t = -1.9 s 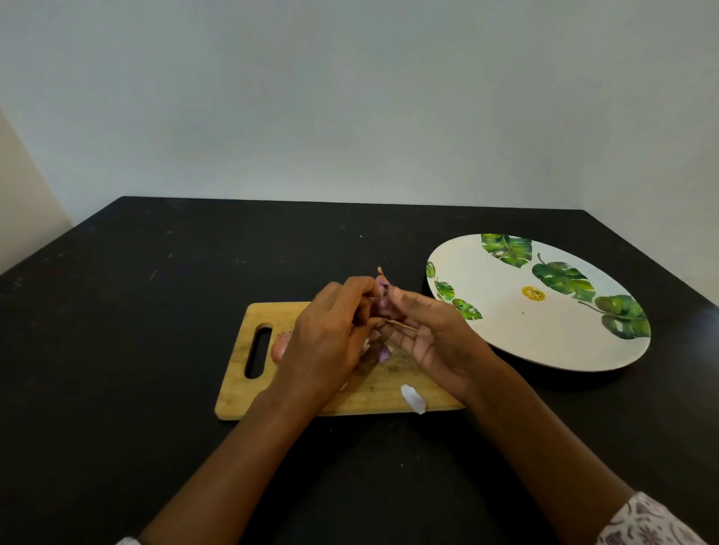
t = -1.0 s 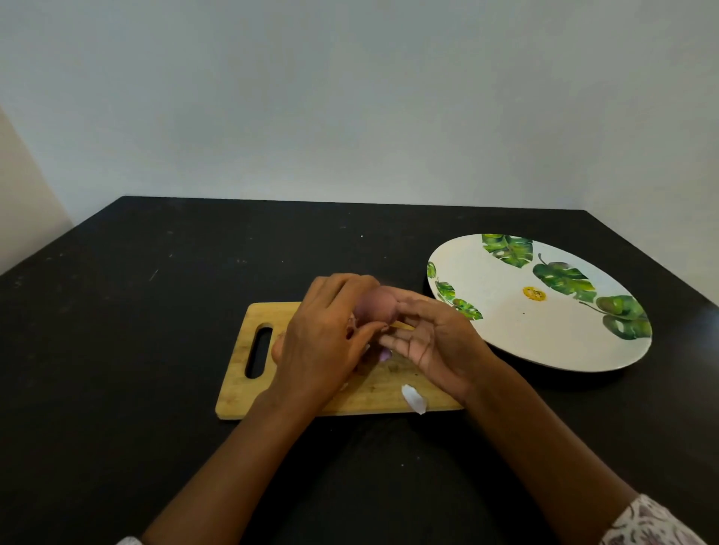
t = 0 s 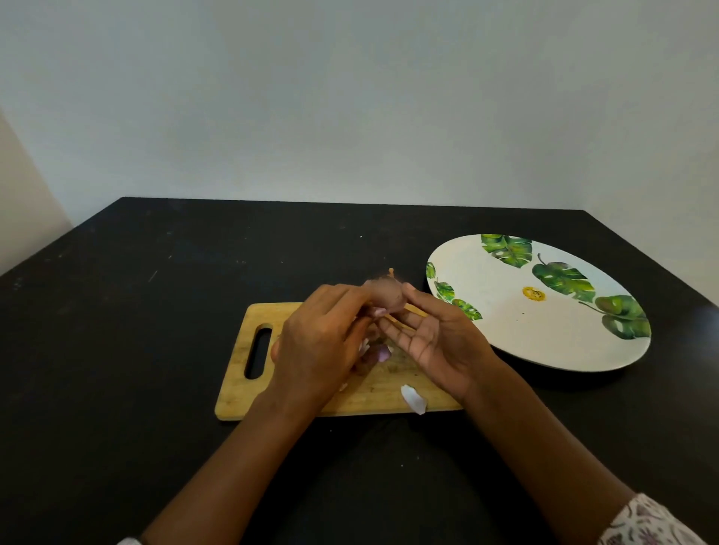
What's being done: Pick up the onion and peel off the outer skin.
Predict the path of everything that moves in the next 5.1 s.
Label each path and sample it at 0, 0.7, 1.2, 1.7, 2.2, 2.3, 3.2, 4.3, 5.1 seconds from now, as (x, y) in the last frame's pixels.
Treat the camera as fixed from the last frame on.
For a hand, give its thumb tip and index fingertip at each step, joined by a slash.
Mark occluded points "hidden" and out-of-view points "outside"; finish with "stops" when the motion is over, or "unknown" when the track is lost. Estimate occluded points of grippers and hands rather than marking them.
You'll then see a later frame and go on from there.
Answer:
small red onion: (384, 296) (401, 294) (392, 301) (387, 304) (390, 307) (390, 307) (394, 306) (414, 293) (403, 311)
left hand: (369, 309)/(372, 287) (369, 314)/(364, 299) (368, 303)/(365, 291) (373, 296)/(366, 281) (387, 313)/(381, 273) (388, 314)/(383, 276) (381, 311)/(382, 265) (364, 328)/(370, 296) (373, 308)/(373, 273)
right hand: (399, 287)/(385, 287) (407, 289)/(401, 284) (397, 296)/(385, 289) (396, 289)/(384, 286) (397, 288)/(380, 291) (397, 287)/(378, 292) (396, 283)/(381, 290) (425, 277)/(403, 279) (410, 288)/(380, 287)

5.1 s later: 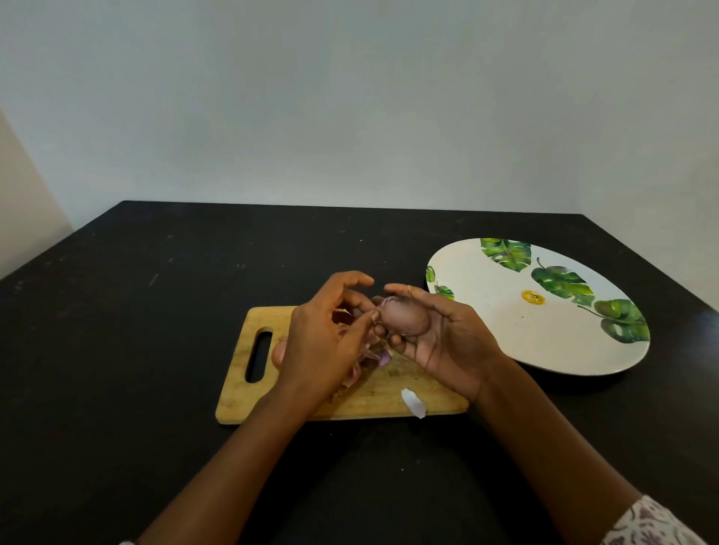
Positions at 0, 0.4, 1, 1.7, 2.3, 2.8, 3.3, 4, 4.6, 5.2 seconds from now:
small red onion: (403, 315) (407, 308) (407, 306) (397, 315) (393, 321) (388, 329) (387, 330) (389, 330) (392, 319) (397, 318)
left hand: (373, 312)/(373, 277) (377, 310)/(373, 274) (374, 310)/(373, 280) (361, 302)/(362, 286) (403, 349)/(395, 268) (396, 349)/(393, 266) (391, 351)/(394, 265) (394, 348)/(388, 267) (397, 349)/(382, 251) (378, 329)/(377, 258)
right hand: (410, 291)/(381, 291) (413, 286)/(385, 293) (414, 289)/(391, 290) (401, 296)/(394, 293) (396, 303)/(379, 293) (385, 311)/(377, 298) (386, 311)/(376, 298) (387, 307)/(379, 292) (393, 297)/(390, 286) (398, 295)/(395, 283)

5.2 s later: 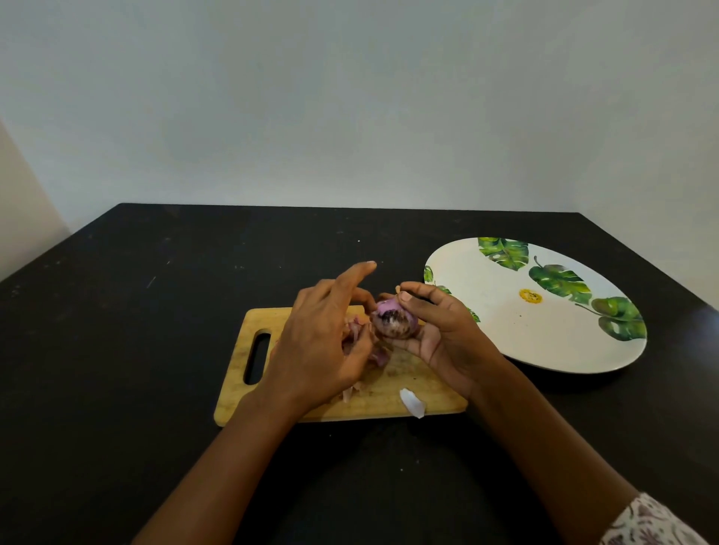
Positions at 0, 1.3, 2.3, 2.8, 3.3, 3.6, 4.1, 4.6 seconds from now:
small red onion: (394, 318) (399, 317) (387, 334) (396, 323) (402, 318) (403, 317) (403, 311) (397, 310)
left hand: (376, 330)/(374, 259) (371, 328)/(368, 273) (398, 350)/(386, 258) (404, 342)/(379, 264) (387, 335)/(360, 258) (368, 339)/(372, 286) (387, 331)/(378, 280) (385, 320)/(370, 271)
right hand: (395, 295)/(393, 284) (401, 292)/(404, 283) (379, 309)/(392, 292) (393, 293)/(411, 283) (399, 292)/(414, 289) (401, 293)/(417, 290) (407, 290)/(402, 297) (403, 284)/(390, 301)

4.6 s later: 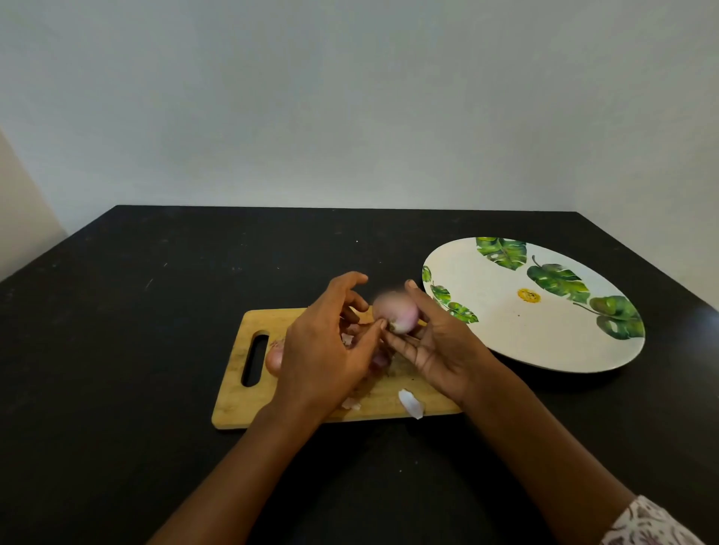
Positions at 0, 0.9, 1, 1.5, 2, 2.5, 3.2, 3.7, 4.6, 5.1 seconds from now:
small red onion: (395, 311) (377, 298) (383, 298) (385, 301) (383, 302) (383, 298) (383, 300) (374, 301) (377, 301) (376, 309)
left hand: (383, 322)/(368, 272) (385, 315)/(357, 266) (383, 321)/(360, 267) (388, 328)/(369, 265) (390, 330)/(363, 284) (393, 325)/(354, 257) (386, 324)/(360, 280) (383, 303)/(359, 309) (353, 285)/(359, 312) (352, 281)/(360, 309)
right hand: (401, 284)/(389, 301) (389, 298)/(368, 273) (391, 301)/(370, 274) (398, 313)/(369, 275) (398, 316)/(369, 275) (399, 312)/(369, 274) (400, 310)/(373, 275) (362, 316)/(378, 275) (363, 307)/(363, 274) (352, 340)/(362, 283)

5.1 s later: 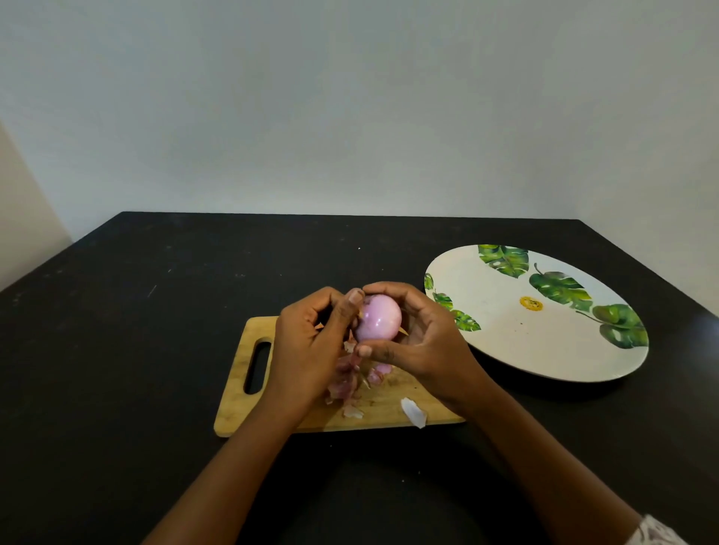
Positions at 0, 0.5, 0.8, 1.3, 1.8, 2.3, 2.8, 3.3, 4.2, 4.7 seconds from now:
small red onion: (379, 317) (387, 312) (387, 313) (388, 314) (386, 318) (395, 307) (389, 308) (382, 317) (383, 310) (379, 314)
left hand: (355, 289)/(363, 317) (371, 309)/(370, 301) (376, 300)/(374, 303) (371, 310)/(346, 278) (364, 307)/(355, 313) (361, 307)/(354, 303) (369, 316)/(367, 272) (371, 323)/(364, 320) (374, 317)/(337, 275) (349, 314)/(328, 305)
right hand: (355, 348)/(365, 291) (353, 335)/(385, 283) (354, 332)/(388, 283) (356, 333)/(387, 287) (360, 322)/(389, 284) (388, 316)/(385, 285) (372, 330)/(390, 282) (368, 341)/(371, 296) (371, 335)/(378, 285) (368, 337)/(373, 287)

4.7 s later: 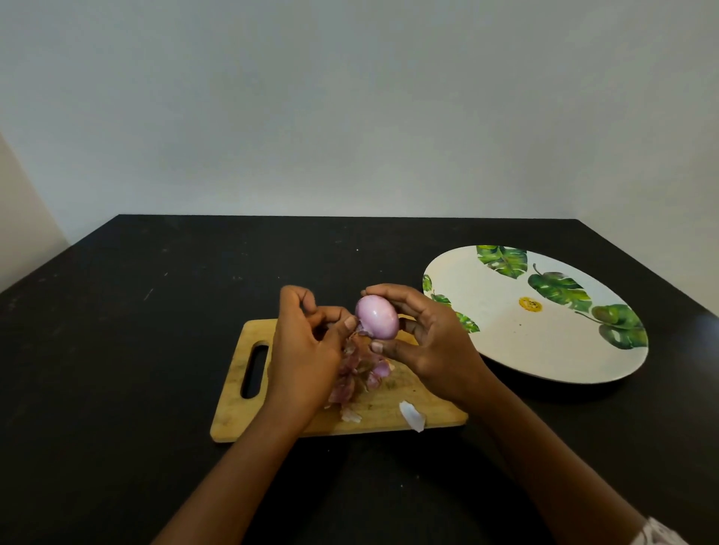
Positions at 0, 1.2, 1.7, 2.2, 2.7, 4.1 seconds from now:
small red onion: (376, 317) (385, 308) (390, 307) (390, 320) (384, 331) (382, 331)
left hand: (347, 317)/(324, 308) (317, 305)/(301, 294) (358, 318)/(355, 289) (391, 351)/(373, 285) (399, 361)/(382, 311) (378, 343)/(363, 289)
right hand: (366, 340)/(370, 289) (387, 336)/(373, 283) (393, 326)/(378, 287) (398, 311)/(375, 303) (380, 329)/(372, 318) (380, 350)/(371, 314)

